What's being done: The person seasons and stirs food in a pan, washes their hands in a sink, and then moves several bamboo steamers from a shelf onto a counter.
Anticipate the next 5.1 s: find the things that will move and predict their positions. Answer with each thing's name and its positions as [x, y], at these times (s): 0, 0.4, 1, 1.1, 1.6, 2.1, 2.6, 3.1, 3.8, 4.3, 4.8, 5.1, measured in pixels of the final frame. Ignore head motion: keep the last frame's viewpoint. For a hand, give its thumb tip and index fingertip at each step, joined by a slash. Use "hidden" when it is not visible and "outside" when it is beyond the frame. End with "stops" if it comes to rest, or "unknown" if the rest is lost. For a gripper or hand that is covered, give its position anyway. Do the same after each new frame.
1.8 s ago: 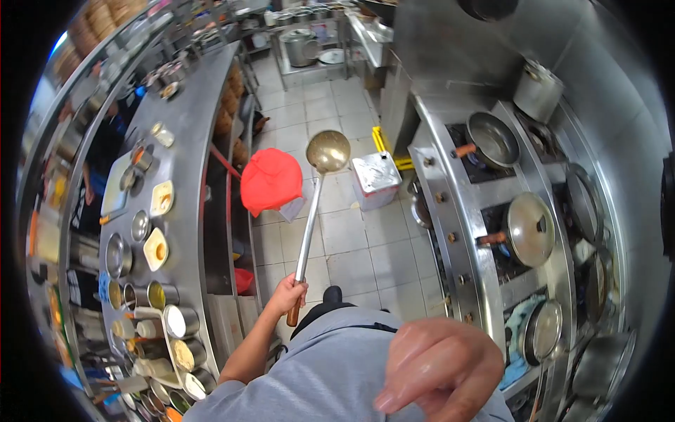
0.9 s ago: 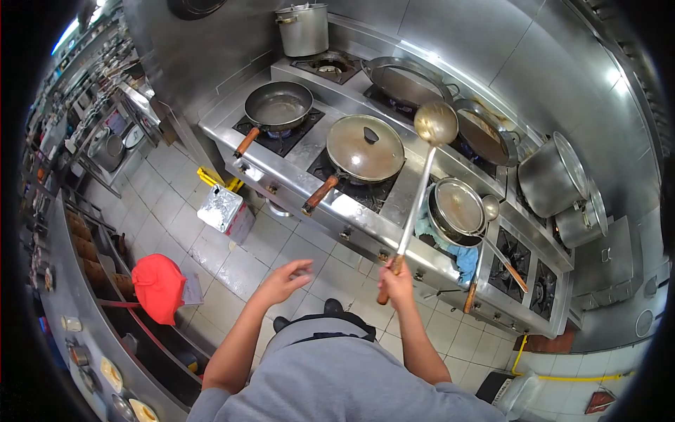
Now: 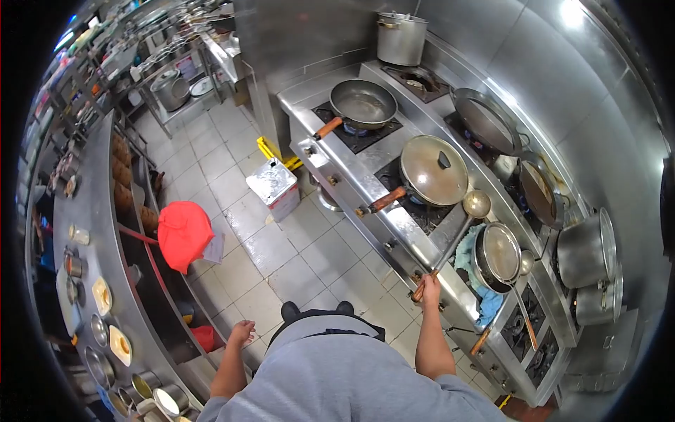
long metal ladle with wooden handle: [456, 242] [447, 242] [440, 250] [440, 250] [440, 250] hidden hidden hidden hidden hidden hidden hidden
left hand: [254, 323]/[254, 324] [254, 325]/[255, 326] [238, 333]/[237, 338] [231, 331]/[232, 338] [229, 350]/[229, 347] [260, 366]/[260, 363] [273, 372]/[276, 370] [265, 365]/[266, 363] [205, 295]/[207, 295] [169, 249]/[171, 249] [168, 219]/[170, 221] [160, 180]/[162, 183]
right hand: [424, 276]/[423, 278] [423, 268]/[422, 273] [365, 309]/[367, 312] [354, 297]/[355, 300] [341, 298]/[339, 296] [332, 277]/[332, 276] [338, 289]/[337, 288] [323, 280]/[323, 280] [289, 236]/[291, 236] [252, 185]/[252, 186] [231, 138]/[233, 140] [211, 115]/[213, 118]

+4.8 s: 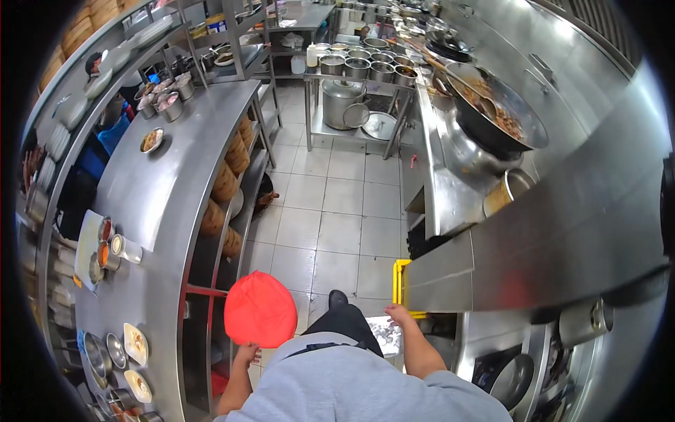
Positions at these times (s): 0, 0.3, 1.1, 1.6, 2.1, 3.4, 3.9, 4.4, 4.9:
left hand: [257, 344]/[258, 344] [270, 298]/[270, 299] [221, 221]/[204, 215] [220, 216]/[205, 211] [240, 215]/[219, 212] [286, 258]/[286, 259] [286, 274]/[285, 280] [281, 271]/[279, 277] [279, 269]/[277, 275]
right hand: [384, 309]/[385, 310] [382, 255]/[381, 256] [361, 219]/[361, 221] [337, 191]/[338, 193] [334, 164]/[336, 167] [315, 162]/[317, 165] [304, 172]/[305, 173] stops

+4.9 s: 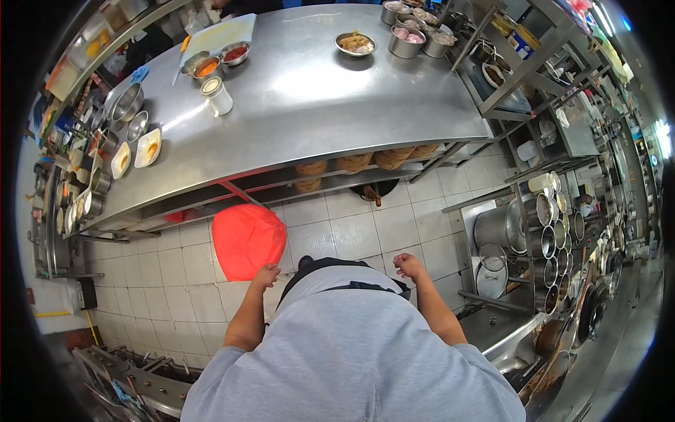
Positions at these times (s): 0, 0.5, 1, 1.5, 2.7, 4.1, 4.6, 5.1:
left hand: [281, 270]/[277, 265] [283, 270]/[280, 266] [284, 271]/[280, 267] [283, 270]/[280, 266] [318, 197]/[314, 173] [319, 185]/[318, 167] [318, 187]/[314, 170] [311, 187]/[308, 167]
right hand: [393, 262]/[394, 261] [395, 262]/[396, 263] [395, 264]/[395, 264] [395, 262]/[395, 262] [412, 268]/[411, 271] [373, 336]/[373, 337] [377, 327]/[376, 329] [383, 299]/[384, 299]

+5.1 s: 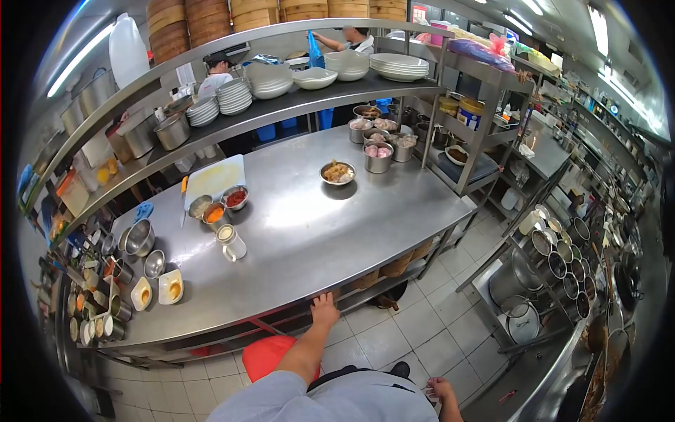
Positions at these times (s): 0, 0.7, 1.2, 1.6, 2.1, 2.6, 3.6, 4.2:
left hand: [337, 311]/[329, 294] [334, 308]/[327, 294] [334, 309]/[328, 298] [334, 310]/[328, 300] [334, 309]/[328, 300] [332, 310]/[328, 301] [335, 311]/[330, 297] [338, 376]/[343, 370]
right hand: [428, 383]/[428, 383] [430, 388]/[430, 388] [427, 381]/[425, 387] [424, 381]/[423, 384] [424, 378]/[423, 384] [421, 378]/[420, 380] [425, 376]/[426, 377] [459, 357]/[459, 358]

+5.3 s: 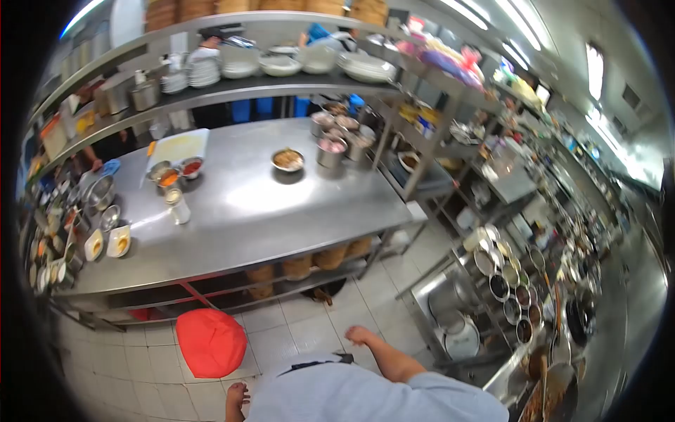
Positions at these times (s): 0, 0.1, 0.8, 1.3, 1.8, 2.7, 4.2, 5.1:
stack of bamboo steamers: [260, 274] [260, 274] [260, 274] [260, 274] hidden hidden hidden [269, 320]
left hand: [246, 387]/[245, 385] [242, 390]/[241, 388] [228, 408]/[228, 408] [239, 418]/[233, 412] [231, 389]/[232, 391] [209, 383]/[212, 385] [227, 265]/[231, 267] [233, 313]/[246, 313]
right hand: [349, 343]/[348, 337] [348, 345]/[350, 343] [289, 326]/[291, 321] [197, 177]/[197, 169] [198, 304]/[196, 300] [247, 302]/[255, 294] [280, 251]/[272, 252] [279, 295]/[270, 305]

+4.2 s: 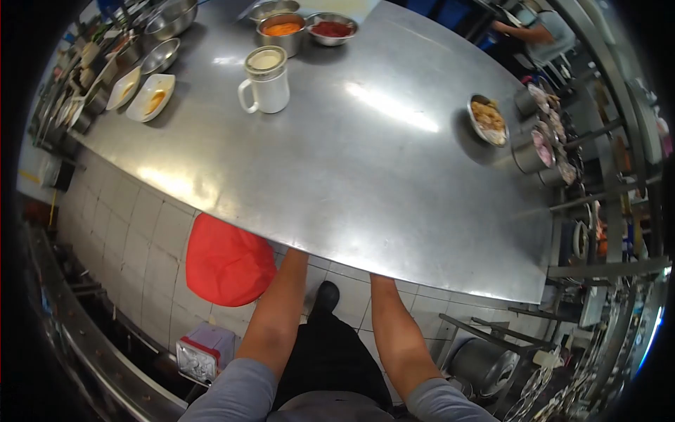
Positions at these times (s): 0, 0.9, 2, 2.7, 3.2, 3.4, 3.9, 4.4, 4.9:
stack of bamboo steamers: hidden [314, 338] [399, 186] [402, 173] [396, 179] [396, 179] [407, 192] [399, 133] [402, 118]
left hand: [306, 207]/[311, 206] [272, 313]/[292, 312] [331, 151]/[350, 157] [344, 129]/[378, 145] [334, 169]/[363, 164] [335, 162]/[351, 154] [368, 171]/[366, 136] [354, 132]/[364, 140] [300, 234]/[300, 229]
right hand: [395, 238]/[383, 227] [358, 335]/[334, 326] [494, 216]/[444, 190] [493, 184]/[444, 175] [480, 208]/[438, 187] [488, 210]/[454, 180] [490, 229]/[481, 179] [460, 188]/[433, 180] [370, 272]/[371, 264]

